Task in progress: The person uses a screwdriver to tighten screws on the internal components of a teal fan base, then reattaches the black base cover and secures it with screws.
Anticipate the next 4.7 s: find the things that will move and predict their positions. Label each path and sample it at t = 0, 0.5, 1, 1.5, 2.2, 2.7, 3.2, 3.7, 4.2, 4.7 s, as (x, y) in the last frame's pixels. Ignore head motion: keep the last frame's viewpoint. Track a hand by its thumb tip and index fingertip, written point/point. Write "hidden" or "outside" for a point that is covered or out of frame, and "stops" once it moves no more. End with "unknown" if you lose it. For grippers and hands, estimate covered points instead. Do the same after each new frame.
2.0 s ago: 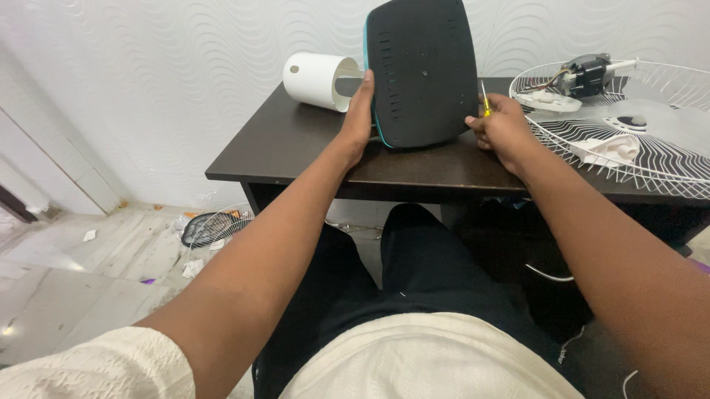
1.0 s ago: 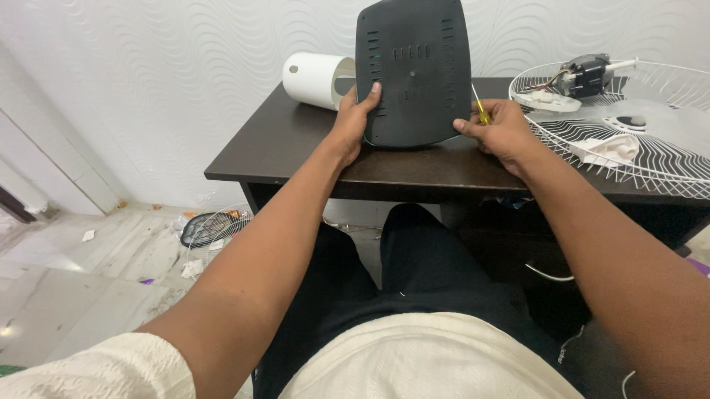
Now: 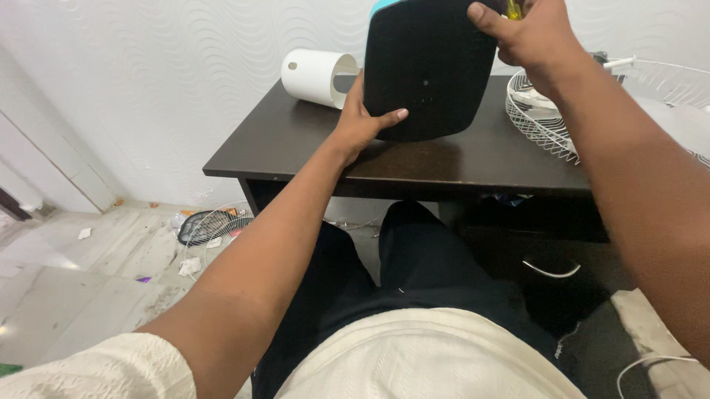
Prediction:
yellow-handled screwdriver: (514, 8) (526, 9) (524, 13) (483, 99) (482, 102) (567, 100) (557, 112) (554, 110) (531, 72) (451, 110)
left hand: (406, 116)/(379, 63) (406, 89)/(395, 76) (396, 38)/(399, 23) (387, 81)/(376, 60) (393, 112)/(375, 79) (399, 110)/(379, 93) (399, 113)/(382, 102) (399, 112)/(383, 102) (404, 116)/(387, 112) (401, 108)/(387, 111)
right hand: (473, 16)/(494, 12) (477, 33)/(501, 4) (476, 39)/(495, 6) (451, 107)/(463, 75) (455, 107)/(464, 114) (552, 122)/(550, 117) (553, 133)/(553, 127) (550, 124)/(555, 119) (512, 83)/(516, 81) (429, 115)/(436, 108)

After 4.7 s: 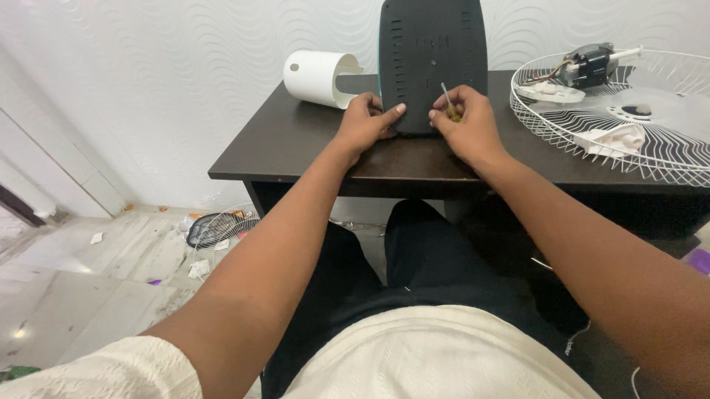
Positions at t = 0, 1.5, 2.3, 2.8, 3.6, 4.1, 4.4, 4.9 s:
yellow-handled screwdriver: (451, 107) (435, 110) (429, 114) (425, 116) (440, 117) (429, 121) (439, 116) (435, 113)
right hand: (430, 113)/(436, 106) (414, 123)/(414, 118) (407, 126)/(411, 124) (405, 124)/(415, 121) (437, 126)/(435, 113) (430, 121)/(433, 120) (429, 116)/(439, 110) (433, 113)/(430, 109)

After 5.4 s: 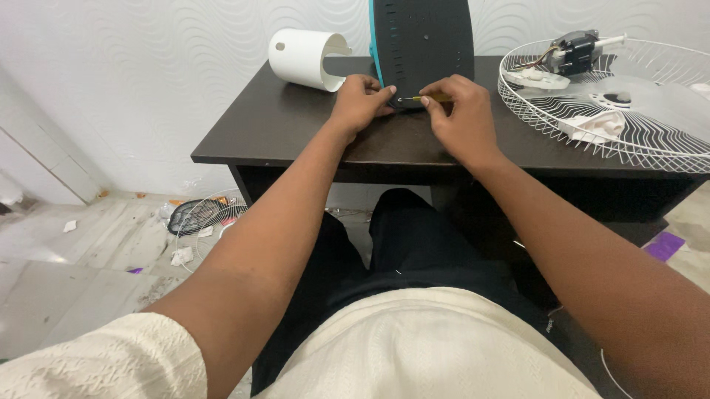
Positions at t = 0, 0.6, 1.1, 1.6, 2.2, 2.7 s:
right hand: (425, 99)/(423, 93) (423, 103)/(432, 86) (417, 100)/(426, 79) (416, 100)/(425, 78) (416, 99)/(431, 85) (413, 98)/(431, 90)

